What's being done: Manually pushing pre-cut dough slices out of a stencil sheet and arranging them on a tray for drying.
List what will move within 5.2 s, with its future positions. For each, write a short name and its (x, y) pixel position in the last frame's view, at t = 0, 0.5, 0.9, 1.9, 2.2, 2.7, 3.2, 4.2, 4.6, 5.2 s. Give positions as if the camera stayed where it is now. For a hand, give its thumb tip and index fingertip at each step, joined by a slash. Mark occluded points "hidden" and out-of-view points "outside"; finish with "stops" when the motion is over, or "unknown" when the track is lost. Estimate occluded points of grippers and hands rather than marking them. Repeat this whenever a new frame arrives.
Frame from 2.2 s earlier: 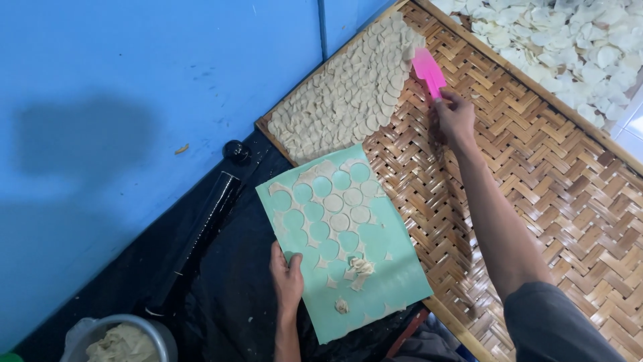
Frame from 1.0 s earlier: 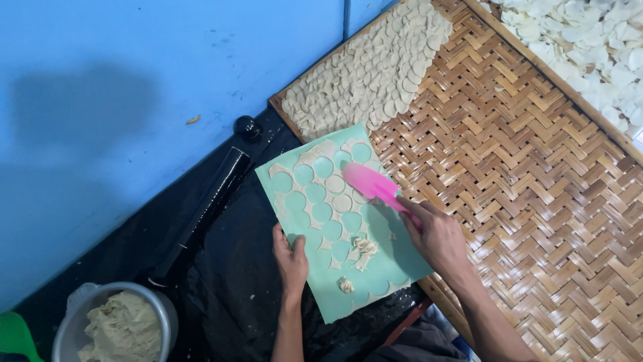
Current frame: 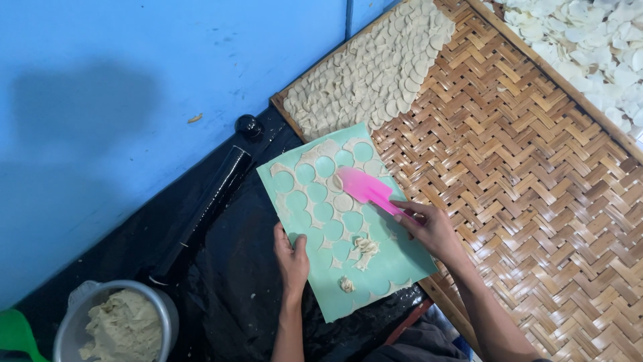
pink spatula: (374, 192) (368, 193) (373, 189) (467, 59) (473, 61) (421, 132) (402, 185) (392, 189) (385, 189) (388, 185)
round dough slice: (337, 182) (336, 176) (340, 166) (447, 32) (452, 38) stops
round dough slice: hidden hidden hidden (360, 175) (359, 175) (360, 175) (359, 177) (359, 173) (358, 170) (355, 162)
right hand: (396, 218)/(392, 202) (399, 219)/(390, 210) (405, 216)/(392, 205) (470, 86)/(473, 77) (478, 91)/(482, 76) (441, 161)/(437, 150) (422, 214)/(421, 196) (418, 217)/(414, 204) (421, 218)/(411, 206) (423, 212)/(411, 199)

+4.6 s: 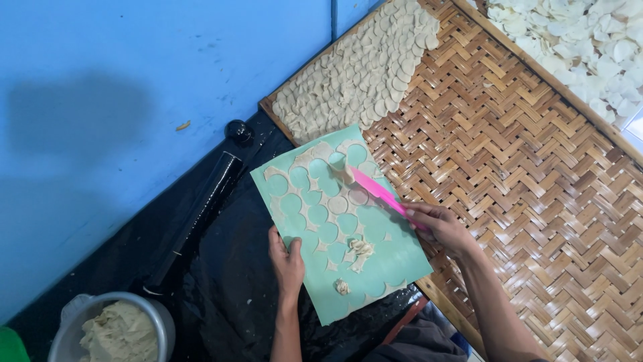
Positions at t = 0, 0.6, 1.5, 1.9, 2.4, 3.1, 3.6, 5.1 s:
pink spatula: (378, 191) (380, 187) (444, 68) (451, 69) (405, 163) (420, 183) (409, 199) (405, 183)
round dough slice: (349, 173) (345, 166) (426, 44) (429, 47) (430, 50) hidden hidden hidden
right hand: (414, 219)/(404, 206) (416, 212)/(403, 200) (452, 98)/(455, 88) (461, 102)/(462, 84) (428, 190)/(425, 177) (442, 212)/(441, 197) (437, 226)/(432, 212) (432, 215)/(428, 201)

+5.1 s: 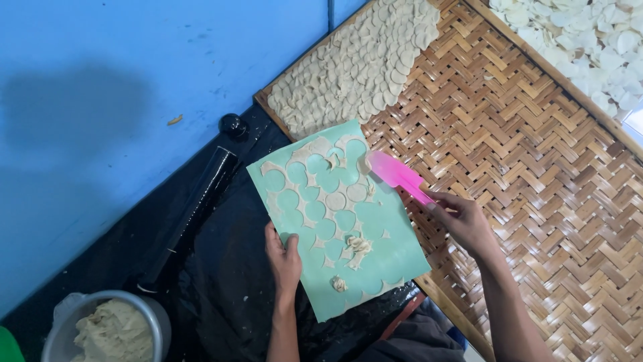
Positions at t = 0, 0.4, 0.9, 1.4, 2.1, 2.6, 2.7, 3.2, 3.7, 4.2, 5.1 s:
mint green plastic sheet: (339, 220) (338, 221) (338, 219) (339, 218) (338, 220) (337, 218) (335, 217) (326, 209) stops
pink spatula: (403, 178) (408, 178) (394, 178) (436, 116) (462, 40) (462, 47) (433, 80) (387, 195) (392, 178) (388, 180) (389, 187)
round dough slice: (370, 160) (374, 162) (362, 160) (414, 85) (442, 14) (433, 22) hidden hidden hidden hidden hidden
round dough slice: (357, 193) (357, 193) (356, 191) (359, 189) (358, 190) (356, 189) (354, 188) (342, 182) stops
round dough slice: (337, 200) (335, 201) (336, 200) (337, 199) (335, 198) (335, 198) (333, 196) (324, 191) stops
left hand: (294, 235)/(283, 217) (294, 235)/(283, 217) (294, 235)/(283, 217) (294, 232)/(286, 214) (293, 233)/(284, 215) (292, 232)/(282, 213) (290, 232)/(280, 213) (283, 226)/(271, 208) stops
right hand: (430, 210)/(427, 196) (432, 205)/(428, 192) (425, 209)/(418, 196) (457, 155)/(451, 143) (466, 67)/(465, 58) (472, 86)/(474, 67) (450, 116)/(449, 104) (418, 228)/(412, 209) (426, 209)/(418, 194) (426, 208)/(414, 192) (417, 217)/(415, 203)

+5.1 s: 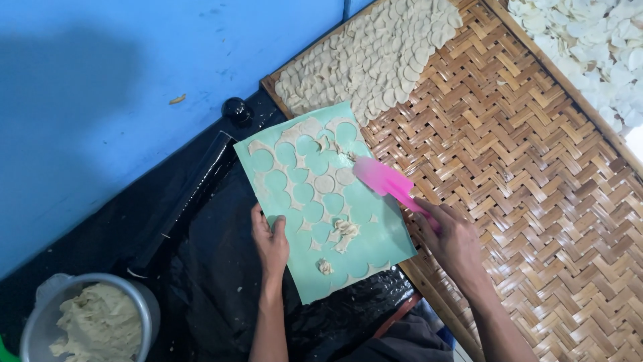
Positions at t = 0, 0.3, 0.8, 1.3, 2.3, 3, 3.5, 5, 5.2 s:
pink spatula: (393, 185) (386, 185) (378, 191) (396, 170) (489, 51) (375, 165) (378, 206) (377, 186) (371, 193)
round dough slice: (345, 176) (345, 177) (344, 177) (368, 147) (469, 27) (460, 32) stops
right hand: (418, 217)/(417, 202) (407, 214)/(406, 199) (406, 217)/(402, 207) (423, 203)/(415, 194) (487, 83)/(494, 71) (402, 196)/(399, 181) (410, 237)/(403, 220) (403, 218)/(400, 204) (400, 222)/(395, 207)

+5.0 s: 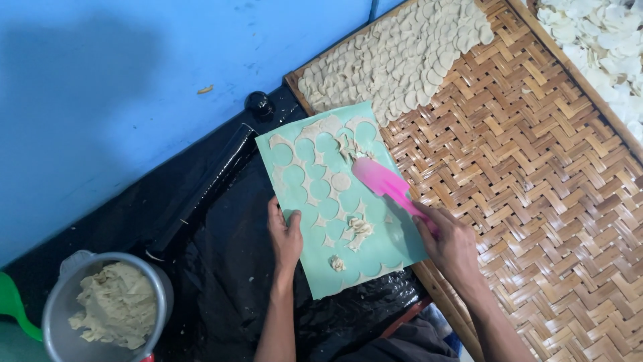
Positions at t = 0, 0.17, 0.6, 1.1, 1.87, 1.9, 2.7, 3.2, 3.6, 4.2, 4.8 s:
mint green plastic sheet: (342, 201) (342, 201) (340, 200) (341, 200) (343, 199) (344, 199) (345, 199) (346, 200) (345, 200) (338, 209) (311, 261)
pink spatula: (391, 186) (384, 193) (380, 197) (380, 199) (383, 200) (383, 200) (380, 202) (387, 197) (384, 193) (430, 164) (380, 166)
round dough slice: (341, 182) (341, 182) (342, 182) (342, 183) (344, 173) (344, 173) (337, 178) (346, 169) (346, 172) (400, 137) (346, 145)
left hand: (297, 212)/(285, 194) (297, 212)/(286, 194) (297, 212)/(285, 193) (298, 212)/(286, 194) (299, 212)/(287, 194) (299, 212)/(287, 194) (299, 209)/(289, 192) (300, 210)/(290, 193) (301, 210)/(290, 193) (293, 222)/(285, 203) (267, 283)/(261, 267)
right hand: (416, 219)/(414, 205) (412, 223)/(408, 208) (409, 228)/(406, 214) (408, 228)/(403, 215) (421, 225)/(408, 218) (421, 225)/(408, 219) (426, 224)/(410, 218) (428, 225)/(412, 214) (423, 224)/(409, 216) (446, 203)/(446, 191) (404, 197)/(401, 184)

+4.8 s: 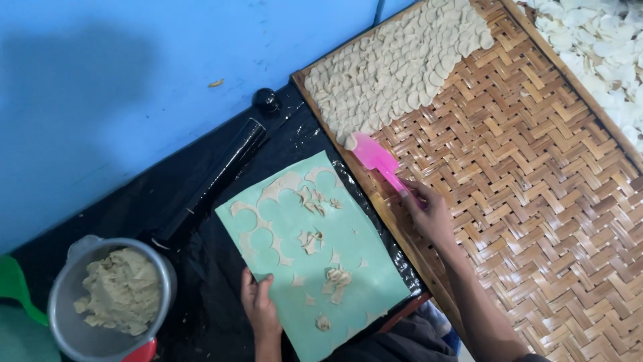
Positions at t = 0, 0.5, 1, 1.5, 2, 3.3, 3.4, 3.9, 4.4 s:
mint green plastic sheet: (313, 255) (316, 254) (317, 253) (294, 243) (272, 231) (272, 244) (272, 242) (267, 229) (266, 224)
pink spatula: (383, 164) (375, 164) (384, 164) (363, 181) (347, 198) (312, 210) (333, 185) (344, 208) (324, 242)
round dough slice: (351, 142) (341, 145) (347, 144) (337, 140) stops
left hand: (269, 275)/(264, 260) (272, 271)/(265, 254) (273, 272)/(266, 253) (248, 263)/(240, 247) (229, 256)/(216, 239) (226, 264)/(198, 242) (225, 262)/(199, 241) (223, 251)/(199, 234) (224, 246)/(199, 229)
right hand: (406, 194)/(404, 181) (400, 194)/(399, 182) (408, 198)/(404, 180) (392, 217)/(392, 198) (375, 231)/(374, 216) (352, 231)/(340, 213) (364, 220)/(355, 202) (379, 237)/(372, 221) (367, 268)/(357, 253)

